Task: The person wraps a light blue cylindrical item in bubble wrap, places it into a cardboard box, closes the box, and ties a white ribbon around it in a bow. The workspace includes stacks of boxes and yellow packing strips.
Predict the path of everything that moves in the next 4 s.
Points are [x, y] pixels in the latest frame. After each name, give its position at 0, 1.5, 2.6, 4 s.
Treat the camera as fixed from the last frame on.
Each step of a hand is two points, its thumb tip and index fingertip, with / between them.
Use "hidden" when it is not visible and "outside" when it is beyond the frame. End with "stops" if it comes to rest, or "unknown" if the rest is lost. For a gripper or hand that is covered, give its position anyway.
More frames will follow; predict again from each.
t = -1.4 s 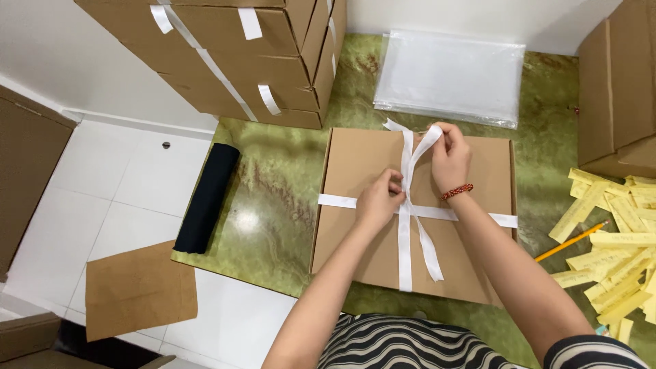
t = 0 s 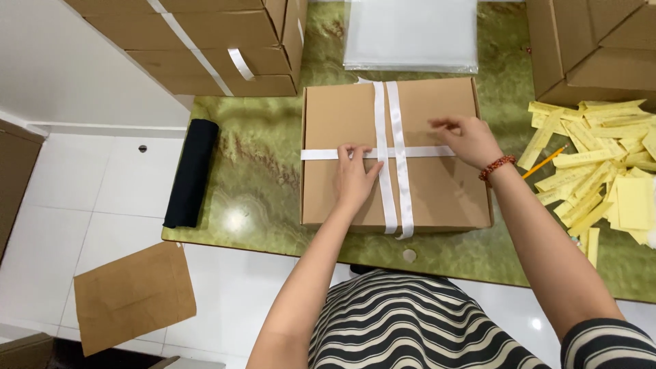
left hand: [382, 166]/[369, 154] [389, 159]/[381, 151] [394, 144]/[384, 126] [391, 136]/[386, 124]
right hand: [434, 133]/[427, 122] [403, 78]/[395, 79] [398, 142]/[394, 153] [406, 143]/[403, 155]

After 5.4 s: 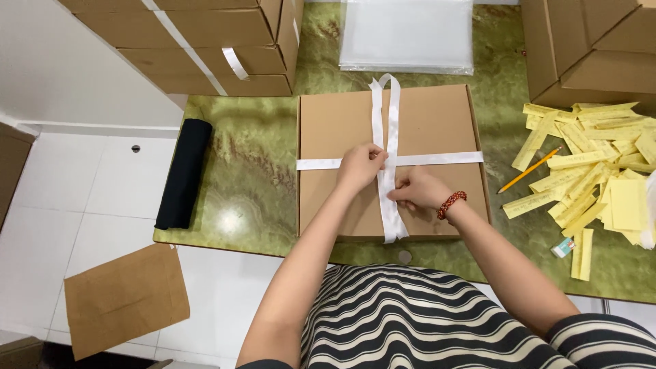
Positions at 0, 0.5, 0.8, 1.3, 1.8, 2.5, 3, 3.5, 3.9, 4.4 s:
white ribbon: [387, 162] [382, 160] [381, 161] [382, 159] [383, 159] [385, 158] [384, 156] [389, 161] [396, 164] [399, 169]
left hand: [385, 155]/[385, 158] [377, 154]/[380, 154] [376, 157]/[379, 155] [383, 163]/[387, 161] [384, 161]/[384, 155] [386, 157]/[384, 157] [390, 166]/[390, 167] [400, 202]/[394, 201] [400, 243]/[393, 218] [395, 241]/[393, 217]
right hand: [391, 199]/[397, 202] [406, 122]/[408, 119] [402, 111]/[404, 113] [400, 113]/[401, 115] [400, 112]/[401, 115] [392, 125]/[394, 128] [403, 135]/[404, 124] [400, 186]/[399, 184] [421, 236]/[418, 238] [421, 255]/[417, 252]

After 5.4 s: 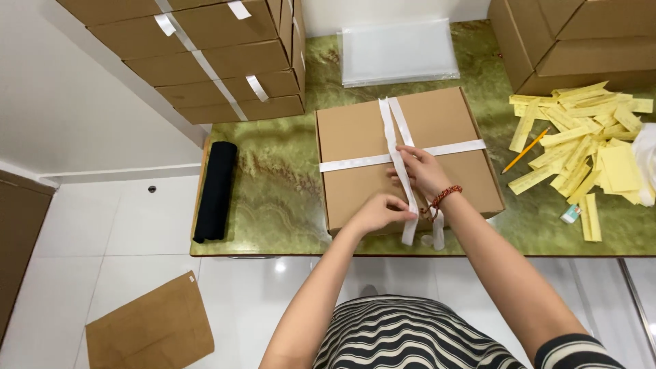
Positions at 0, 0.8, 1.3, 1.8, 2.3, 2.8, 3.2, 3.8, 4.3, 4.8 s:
left hand: [417, 219]/[411, 212] [406, 197]/[405, 203] [378, 169]/[382, 173] [385, 150]/[383, 143] [390, 117]/[386, 118] [387, 113]/[384, 115] [410, 145]/[400, 146] [416, 162]/[411, 165] [411, 160]/[402, 157] [403, 169]/[398, 170]
right hand: [400, 152]/[395, 148] [406, 188]/[400, 180] [409, 175]/[398, 178] [398, 163]/[393, 165] [391, 147]/[394, 147] [386, 111]/[389, 104] [390, 129]/[391, 130] [390, 127]/[391, 127] [385, 121]/[386, 124] [387, 121]/[389, 125]

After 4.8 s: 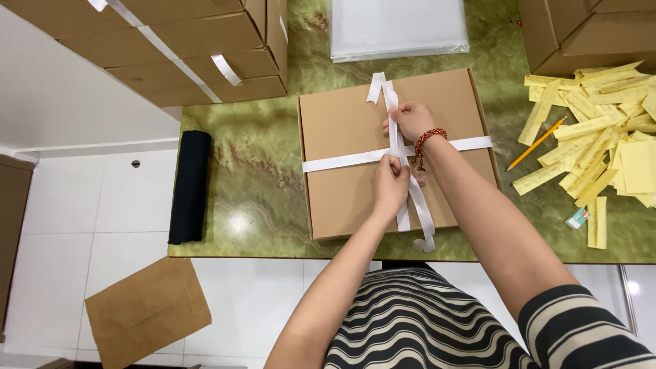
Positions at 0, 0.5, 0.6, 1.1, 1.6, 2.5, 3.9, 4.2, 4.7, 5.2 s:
white ribbon: [397, 152] [400, 157] [402, 163] [406, 176] [405, 176] [397, 177] [396, 186] stops
left hand: [405, 168]/[399, 169] [389, 163]/[400, 148] [390, 171]/[405, 164] [393, 184]/[400, 178] [394, 182]/[399, 177] [387, 184]/[389, 170] [398, 164]/[395, 172] [395, 175]/[397, 173] [401, 183]/[411, 169] [409, 181]/[415, 169]
right hand: [388, 110]/[390, 113] [421, 119]/[422, 125] [429, 131]/[431, 135] [495, 175]/[505, 164] [433, 183]/[440, 180] [439, 202]/[439, 204] [410, 167]/[406, 179] [409, 173]/[403, 182] [401, 179]/[389, 177] [403, 184]/[392, 175]

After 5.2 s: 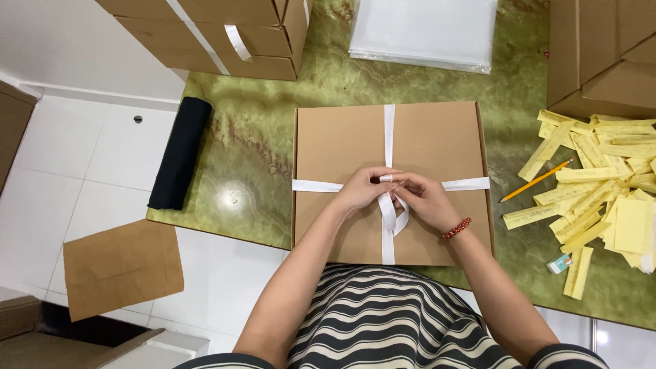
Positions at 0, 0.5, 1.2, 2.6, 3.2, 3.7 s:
left hand: [401, 188]/[410, 177] [397, 191]/[386, 180] [391, 193]/[397, 193] [359, 196]/[362, 186] [385, 177]/[384, 175] [390, 167]/[384, 156]
right hand: [395, 190]/[386, 178] [400, 193]/[407, 172] [405, 189]/[396, 167] [428, 185]/[429, 172] [418, 171]/[415, 142] [373, 244]/[386, 222]

